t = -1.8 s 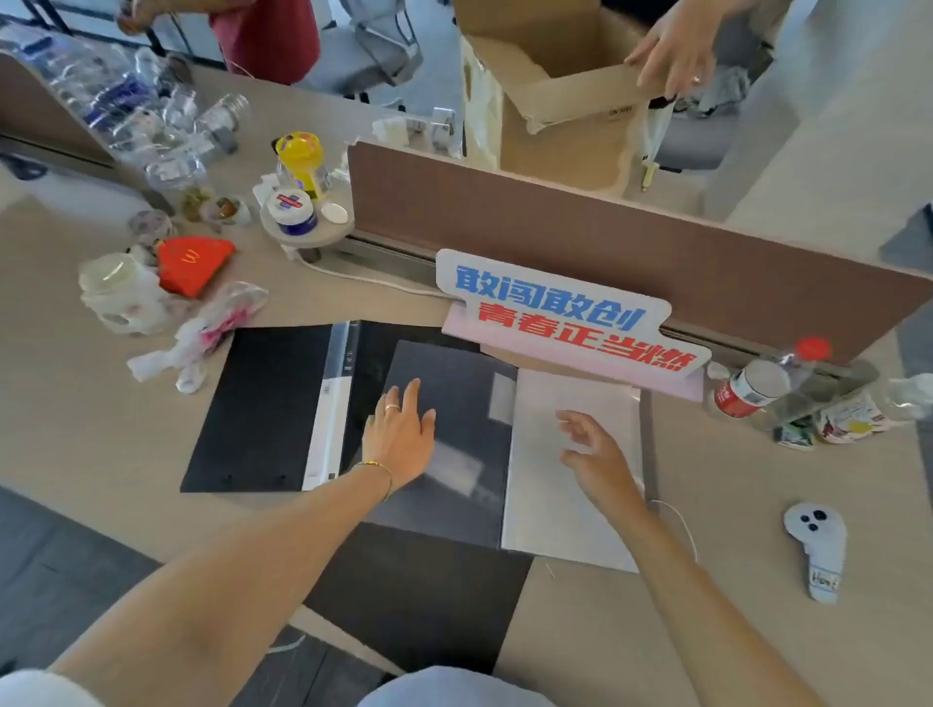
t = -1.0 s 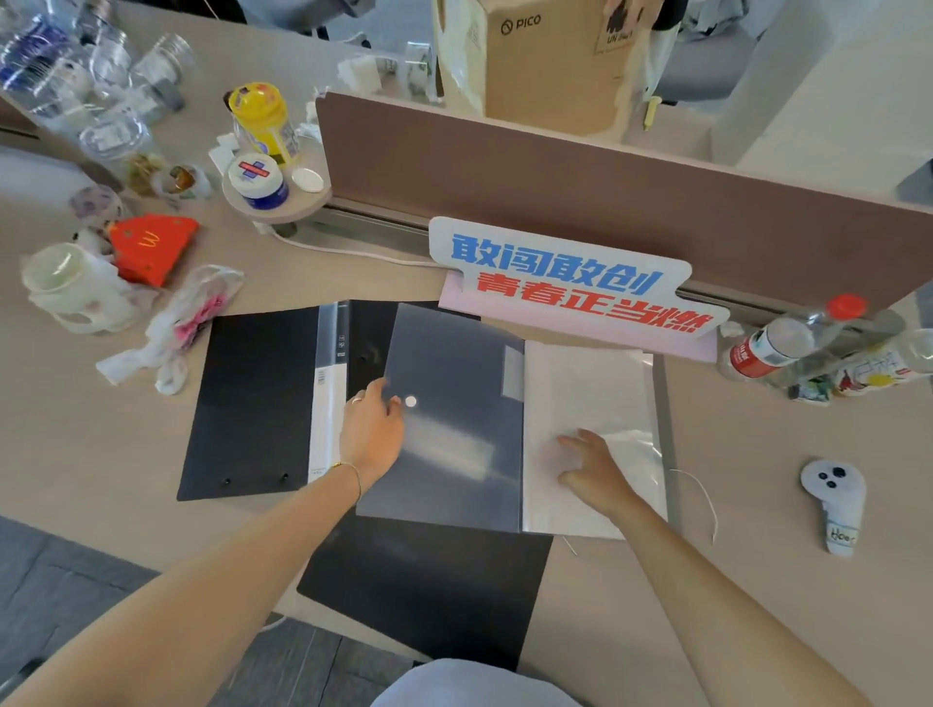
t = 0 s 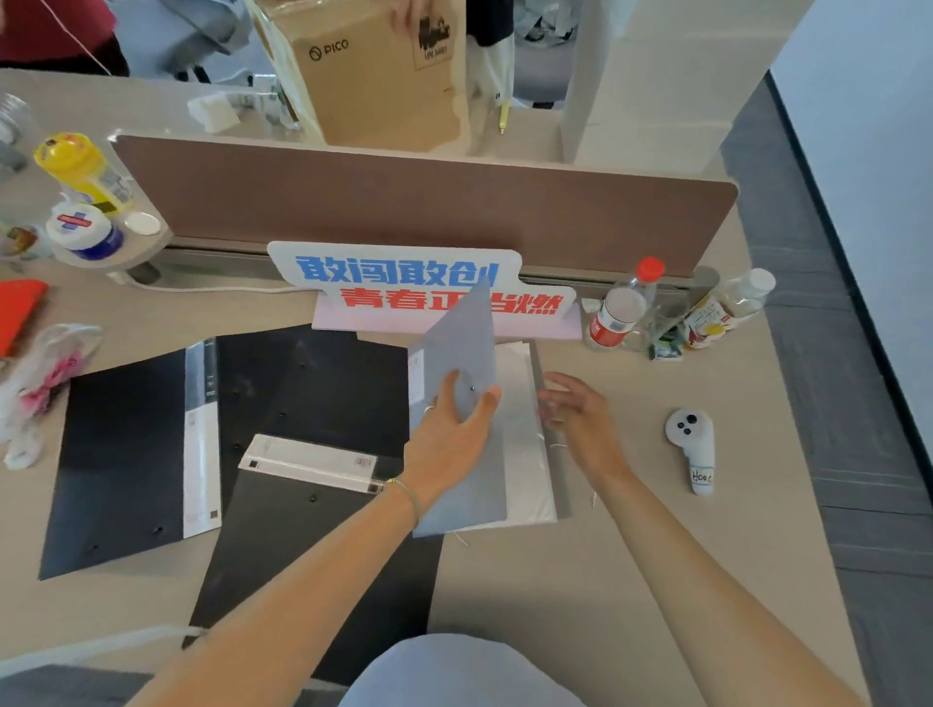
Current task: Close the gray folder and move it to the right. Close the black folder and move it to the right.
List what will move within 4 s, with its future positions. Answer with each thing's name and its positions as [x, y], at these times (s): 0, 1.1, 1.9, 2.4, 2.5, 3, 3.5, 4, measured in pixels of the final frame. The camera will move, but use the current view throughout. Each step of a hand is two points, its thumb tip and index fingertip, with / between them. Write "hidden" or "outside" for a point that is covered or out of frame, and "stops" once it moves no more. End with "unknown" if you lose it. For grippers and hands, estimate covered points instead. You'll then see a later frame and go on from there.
translucent gray folder: [478, 430] [494, 434] [575, 542] [602, 549] stops
black folder with white spine label: [324, 474] [324, 474] [324, 474] [324, 474] [324, 474] [324, 474] [324, 474] [343, 477]
left hand: [492, 387]/[464, 368] [447, 402]/[441, 394] [510, 500]/[513, 492] [527, 511]/[535, 503] [526, 506]/[531, 494] [480, 490]/[470, 458] [343, 475]/[327, 440] [277, 463]/[274, 435]
right hand: [560, 416]/[543, 382] [556, 439]/[565, 401] [644, 553]/[655, 512] [663, 557]/[666, 523] [662, 558]/[659, 523] [588, 528]/[570, 484] [473, 518]/[460, 477] [436, 502]/[440, 463]

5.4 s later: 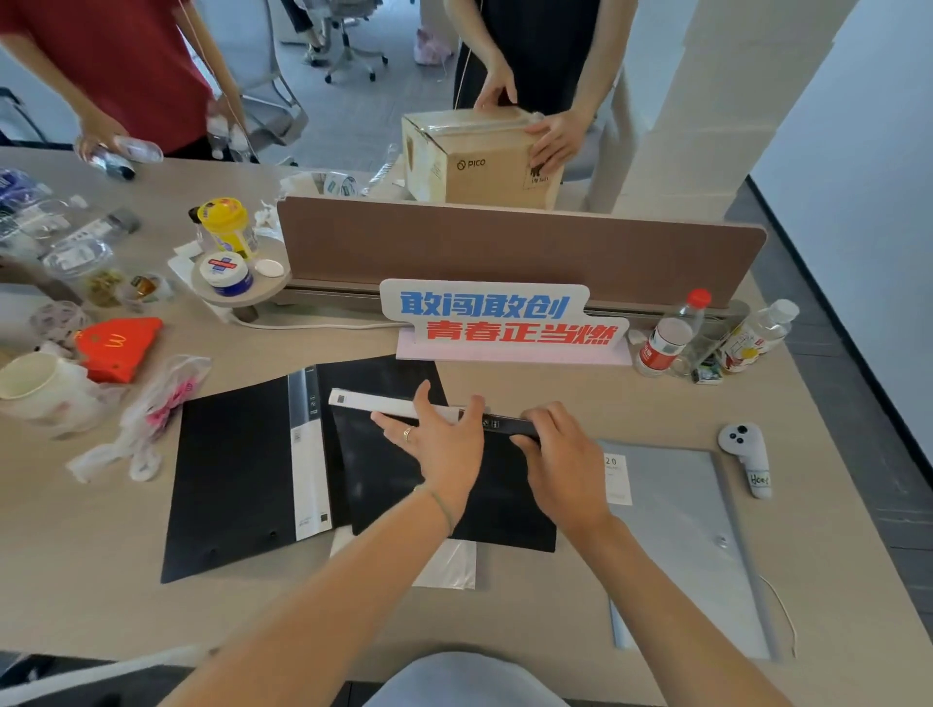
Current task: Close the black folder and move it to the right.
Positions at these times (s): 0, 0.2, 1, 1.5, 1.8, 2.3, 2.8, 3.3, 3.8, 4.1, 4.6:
black folder with white spine label: [445, 464] [444, 465] [441, 476] [442, 459] [452, 451] [565, 472] [667, 533] [682, 543] [682, 543] [668, 502] [668, 502]
left hand: [480, 397]/[428, 381] [460, 412]/[403, 385] [427, 450]/[353, 419] [390, 439]/[330, 388] [389, 423]/[334, 375] [506, 433]/[485, 389] [608, 505]/[597, 463] [635, 509]/[608, 469] [639, 494]/[613, 467] [648, 489]/[629, 458] [535, 454]/[519, 416]
right hand: [515, 437]/[521, 425] [503, 444]/[508, 428] [517, 412]/[505, 411] [489, 425]/[484, 409] [511, 410]/[512, 394] [635, 445]/[638, 412] [743, 522]/[720, 488] [755, 538]/[737, 498] [747, 540]/[742, 508] [736, 513]/[729, 485] [618, 445]/[611, 418]

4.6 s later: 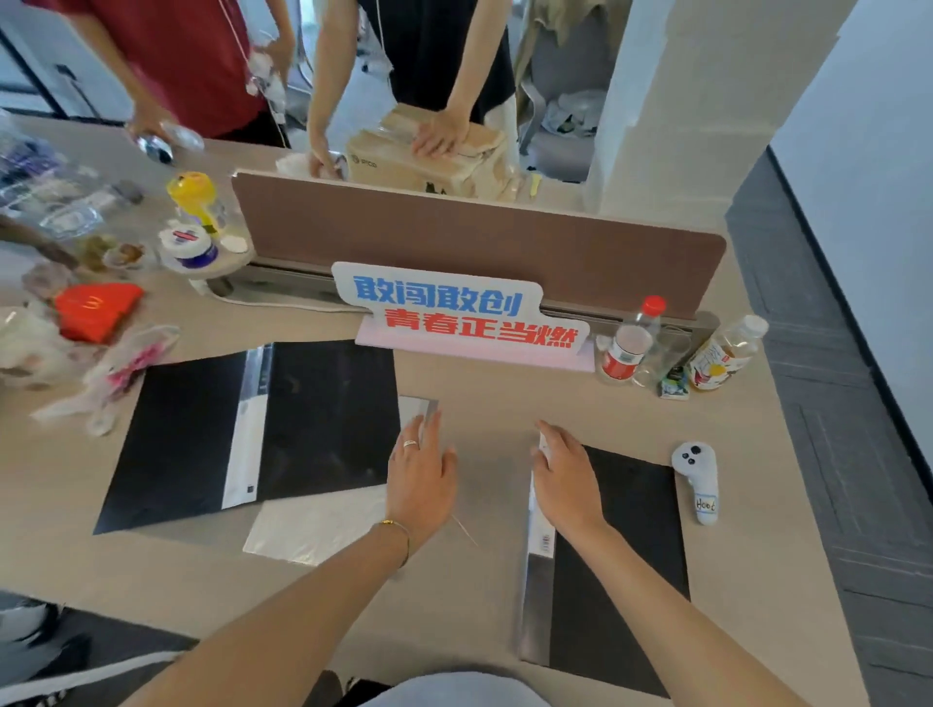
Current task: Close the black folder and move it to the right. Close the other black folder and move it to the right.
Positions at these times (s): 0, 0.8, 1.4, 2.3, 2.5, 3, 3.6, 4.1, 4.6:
black folder with white spine label: [249, 424] [249, 424] [253, 422] [255, 426] [255, 423] [278, 405] [249, 371] [214, 341] [218, 324]
left hand: [448, 448]/[439, 409] [228, 430]/[213, 408] [254, 420]/[219, 407] [248, 415]/[204, 405] [248, 409]/[211, 404] [283, 388]/[252, 380] [240, 351]/[246, 344] [187, 318]/[196, 288] [164, 289]/[201, 286]
right hand: [537, 449]/[538, 420] [313, 415]/[318, 388] [318, 432]/[335, 405] [339, 423]/[367, 396] [330, 424]/[358, 398] [312, 418]/[339, 397] [260, 394]/[274, 374] [171, 410]/[209, 352] [210, 294]/[222, 290]

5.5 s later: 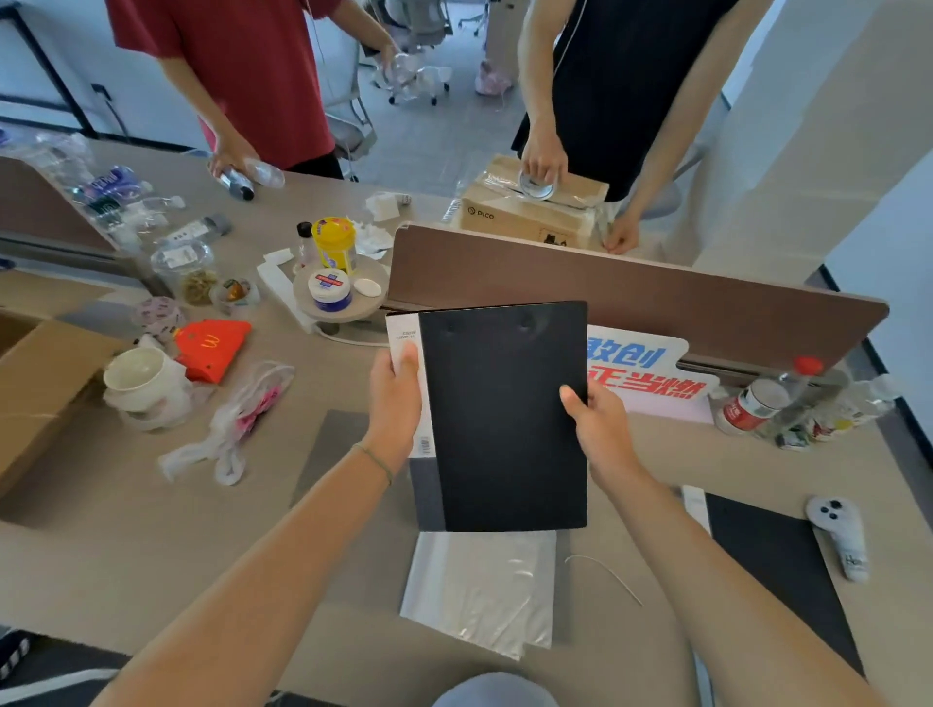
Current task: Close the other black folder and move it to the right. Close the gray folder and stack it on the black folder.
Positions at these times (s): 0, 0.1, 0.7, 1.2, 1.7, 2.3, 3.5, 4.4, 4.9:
black folder with white spine label: [493, 418] [517, 421] [648, 473] [740, 577] [772, 624] [767, 623] [777, 607] stops
translucent gray folder: [430, 554] [430, 554] [430, 554] [430, 554] [430, 554] [430, 554] [430, 554] [422, 518] [422, 513]
left hand: [407, 346]/[419, 351] [435, 352]/[441, 349] [595, 413]/[570, 395] [691, 515]/[673, 482] [715, 572]/[721, 535] [737, 571]/[702, 535] [588, 508]/[562, 469] [335, 533]/[330, 512] [347, 514]/[323, 505]
right hand: [564, 388]/[560, 374] [589, 386]/[585, 371] [714, 438]/[732, 410] [821, 558]/[833, 536] [851, 613]/[849, 586] [836, 618]/[832, 585] [660, 544]/[656, 495] [547, 553]/[549, 513] [545, 560]/[547, 523]

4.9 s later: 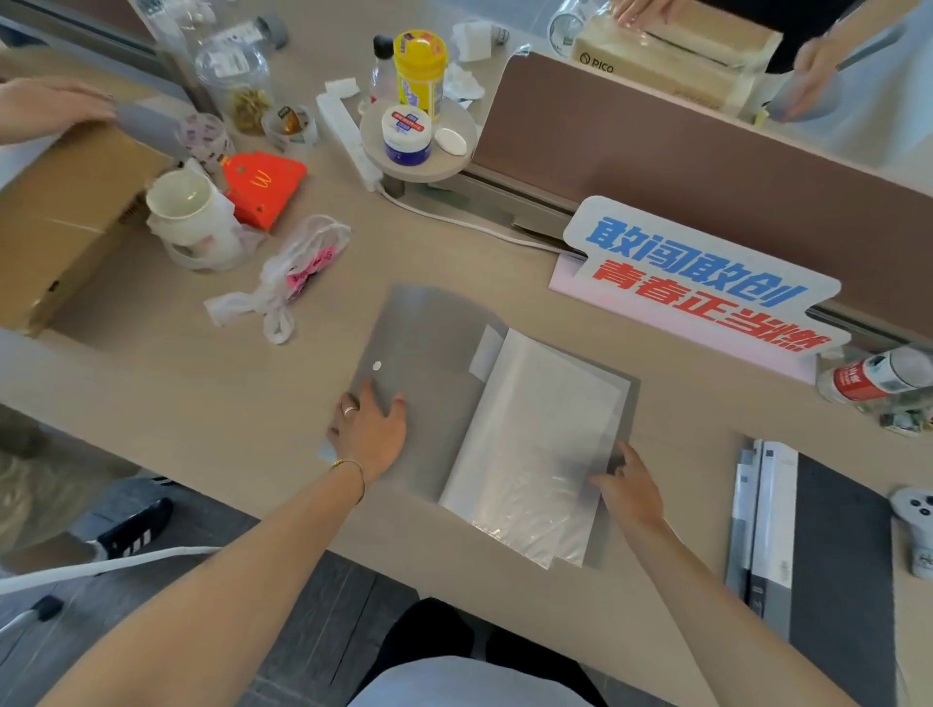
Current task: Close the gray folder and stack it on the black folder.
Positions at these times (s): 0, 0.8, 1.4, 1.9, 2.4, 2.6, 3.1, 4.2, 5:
translucent gray folder: [478, 415] [568, 450] [568, 447] [559, 440] [577, 442] [604, 442] [778, 478] [844, 600] [831, 599]
left hand: [396, 398]/[371, 384] [526, 428]/[553, 433] [567, 461]/[565, 440] [510, 419]/[501, 396] [558, 415]/[551, 398] [593, 416]/[589, 403] [735, 434]/[739, 415] [791, 558]/[803, 533] [860, 535]/[777, 517]
right hand: [595, 487]/[602, 450] [620, 500]/[618, 446] [648, 469]/[664, 426] [612, 484]/[614, 446] [625, 495]/[621, 458] [666, 484]/[662, 459] [866, 521]/[859, 517] outside/[930, 600] [913, 628]/[903, 605]

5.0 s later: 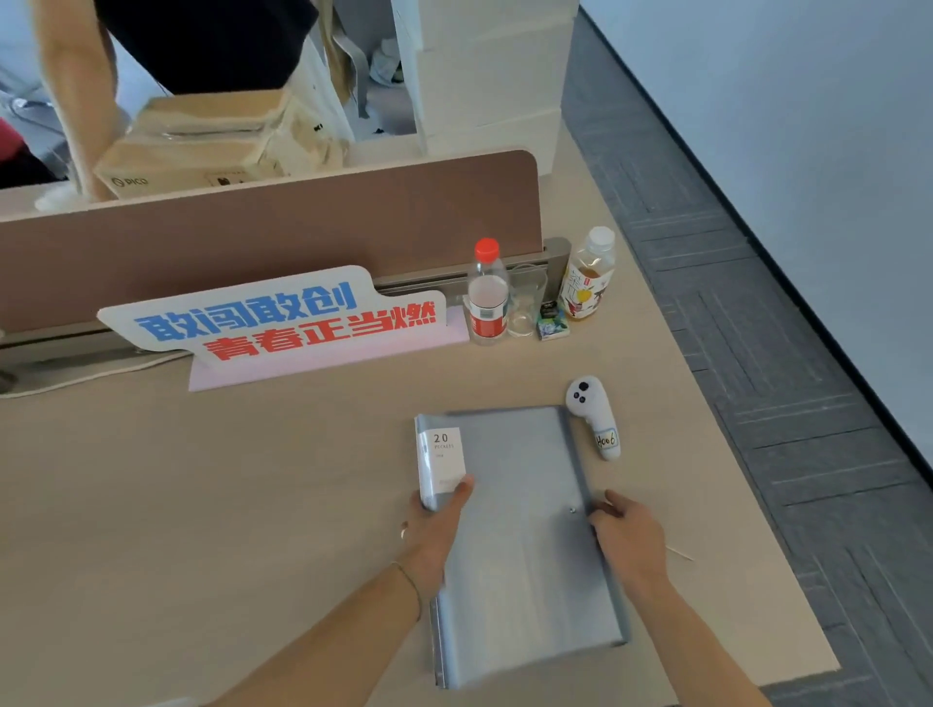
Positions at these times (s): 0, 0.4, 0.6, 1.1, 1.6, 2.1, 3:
black folder with white spine label: hidden [505, 387] [527, 358] [483, 401] [458, 306] hidden hidden
translucent gray folder: [518, 539] [508, 527] [506, 493] [469, 442] [449, 422] [409, 455] [399, 428]
left hand: [475, 475]/[447, 490] [469, 476]/[444, 458] [461, 469]/[439, 430] [403, 458]/[379, 426] [381, 414]/[365, 383] [344, 422]/[338, 416] [336, 409]/[322, 376]
right hand: [597, 518]/[599, 496] [595, 516]/[588, 498] [588, 491]/[573, 452] [547, 437]/[539, 397] [521, 428]/[524, 407] [474, 414]/[466, 379] [451, 394]/[472, 367]

